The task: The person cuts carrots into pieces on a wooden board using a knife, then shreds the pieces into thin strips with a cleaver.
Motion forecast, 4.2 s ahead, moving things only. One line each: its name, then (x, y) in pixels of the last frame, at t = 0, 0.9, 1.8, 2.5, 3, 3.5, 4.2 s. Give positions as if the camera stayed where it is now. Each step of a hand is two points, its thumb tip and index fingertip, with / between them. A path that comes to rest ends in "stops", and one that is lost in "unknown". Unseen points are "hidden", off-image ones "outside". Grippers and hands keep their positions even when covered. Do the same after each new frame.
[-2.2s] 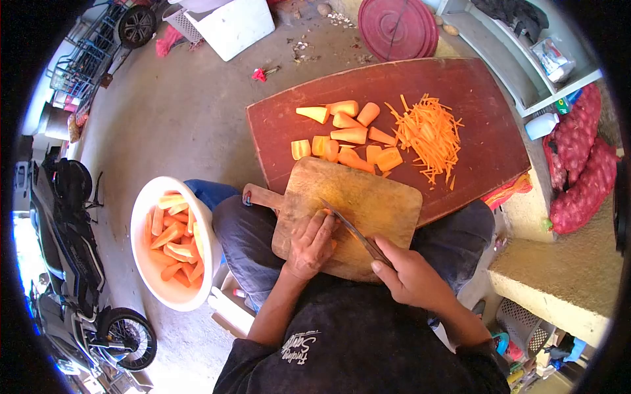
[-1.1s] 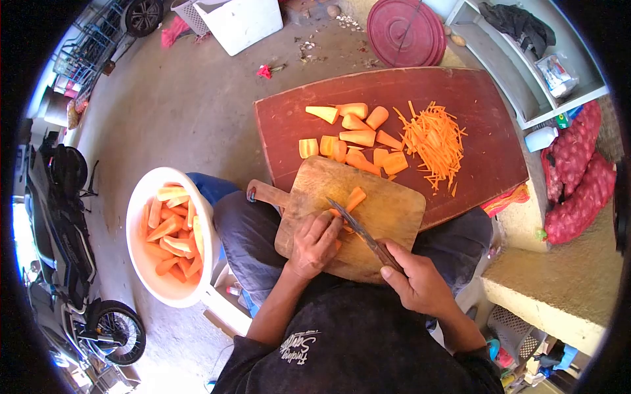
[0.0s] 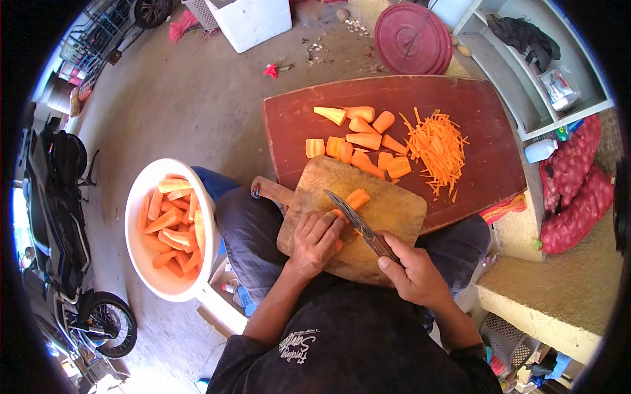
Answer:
cleaver with wooden handle: (362, 228) (361, 223) (359, 220) (352, 219) (379, 220) (376, 223) (367, 222)
left hand: (336, 237)/(343, 216) (334, 234)/(342, 217) (331, 229)/(342, 218) (333, 226)/(339, 214) (356, 232)/(356, 212) (343, 230)/(354, 219) (358, 218)/(359, 203)
right hand: (379, 260)/(378, 236) (378, 253)/(374, 230) (376, 247)/(369, 223) (367, 246)/(364, 220) (402, 233)/(383, 225) (403, 235)/(382, 228) (405, 232)/(375, 229)

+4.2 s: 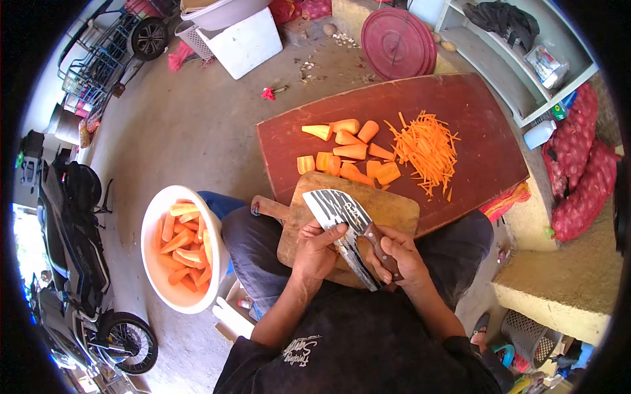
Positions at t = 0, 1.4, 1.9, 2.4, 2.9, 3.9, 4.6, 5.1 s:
cleaver with wooden handle: (351, 229) (356, 220) (363, 228) (373, 247) (341, 261) (385, 219) (435, 225) (414, 229)
carrot piece in flat slices: hidden (330, 228) (331, 222) (328, 225) (327, 222) (308, 159) stops
blocky stack of carrot slices: (388, 172) (388, 172) (388, 172) (388, 172) (388, 172) (388, 172) (395, 169) (368, 178)
left hand: (344, 226)/(343, 211) (324, 253)/(315, 228) (331, 249)/(323, 225) (317, 254)/(308, 224) (295, 229)/(291, 214) (326, 215)/(326, 206) (395, 185)/(405, 175) (371, 181)/(376, 175)
right hand: (387, 235)/(361, 234) (367, 249)/(367, 226) (371, 250)/(371, 231) (394, 273)/(390, 255) (366, 277)/(356, 258) (407, 238)/(398, 225) (453, 243)/(444, 223) (432, 250)/(421, 227)

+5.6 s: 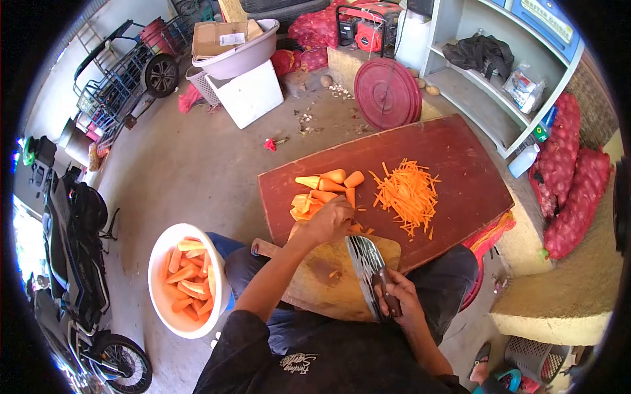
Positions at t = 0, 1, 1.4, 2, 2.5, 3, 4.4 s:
cleaver with wooden handle: (371, 272) (369, 270) (366, 272) (346, 239) (341, 256) (339, 255) (342, 285)
tapered carrot chunk: (324, 196) (318, 198) (307, 223) (281, 277) (294, 265) (298, 267) (311, 255)
left hand: (349, 223)/(351, 220) (331, 202)/(335, 195) (318, 224)/(316, 209) (305, 277)/(296, 262) (317, 268)/(312, 255) (317, 271)/(311, 258) (319, 274)/(319, 259)
right hand: (389, 285)/(379, 270) (384, 281)/(376, 277) (378, 288)/(372, 284) (361, 247)/(358, 238) (359, 282)/(360, 264) (352, 275)/(354, 259) (357, 315)/(356, 288)

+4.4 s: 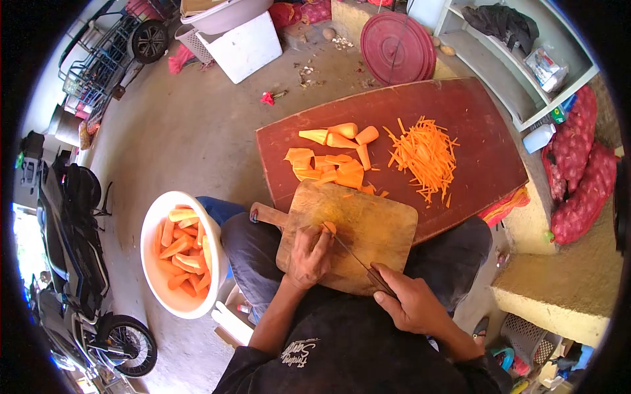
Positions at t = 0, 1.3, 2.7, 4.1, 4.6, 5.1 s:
cleaver with wooden handle: (359, 261) (336, 240) (345, 241) stops
right hand: (377, 296)/(375, 264) (352, 270)/(351, 245) (372, 274)/(367, 245) (374, 269)/(369, 241) stops

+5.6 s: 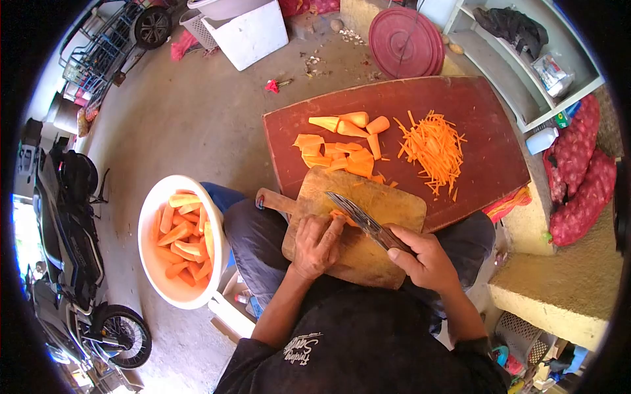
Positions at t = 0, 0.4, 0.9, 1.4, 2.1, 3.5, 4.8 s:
cleaver with wooden handle: (366, 222) (366, 227) (366, 225) (360, 228) (365, 236) (353, 231) (355, 229)
right hand: (390, 252)/(384, 228) (389, 252)/(385, 227) (392, 253)/(382, 231) (376, 252)/(373, 230) (385, 267)/(381, 238) (365, 253)/(362, 232) (375, 254)/(371, 231)

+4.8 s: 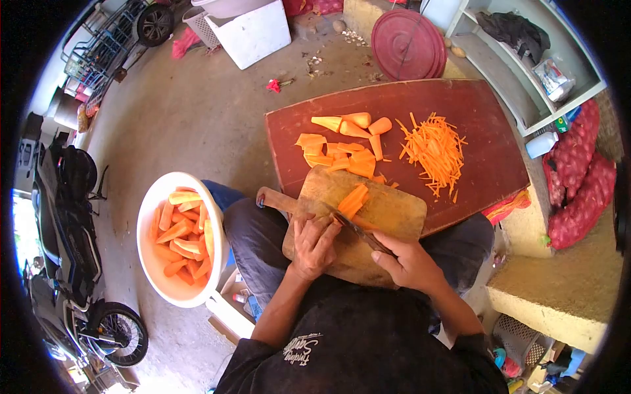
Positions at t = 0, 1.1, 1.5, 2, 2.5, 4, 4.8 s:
cleaver with wooden handle: (357, 229) (353, 237) (358, 235) (355, 235) (357, 235) (357, 237) (399, 228)
tapered carrot chunk: (336, 219) (334, 219) (334, 221) (334, 221) (334, 222) (333, 222) (354, 199)
left hand: (327, 234)/(338, 221) (328, 236)/(335, 226) (327, 230)/(334, 224) (328, 230)/(336, 223) (331, 228)/(335, 223) (334, 228)/(336, 223) (359, 210)/(353, 182)
right hand: (376, 254)/(373, 231) (366, 261)/(365, 239) (373, 264)/(372, 239) (375, 269)/(373, 241) (376, 268)/(373, 243) (376, 269)/(373, 245) (411, 259)/(409, 241)

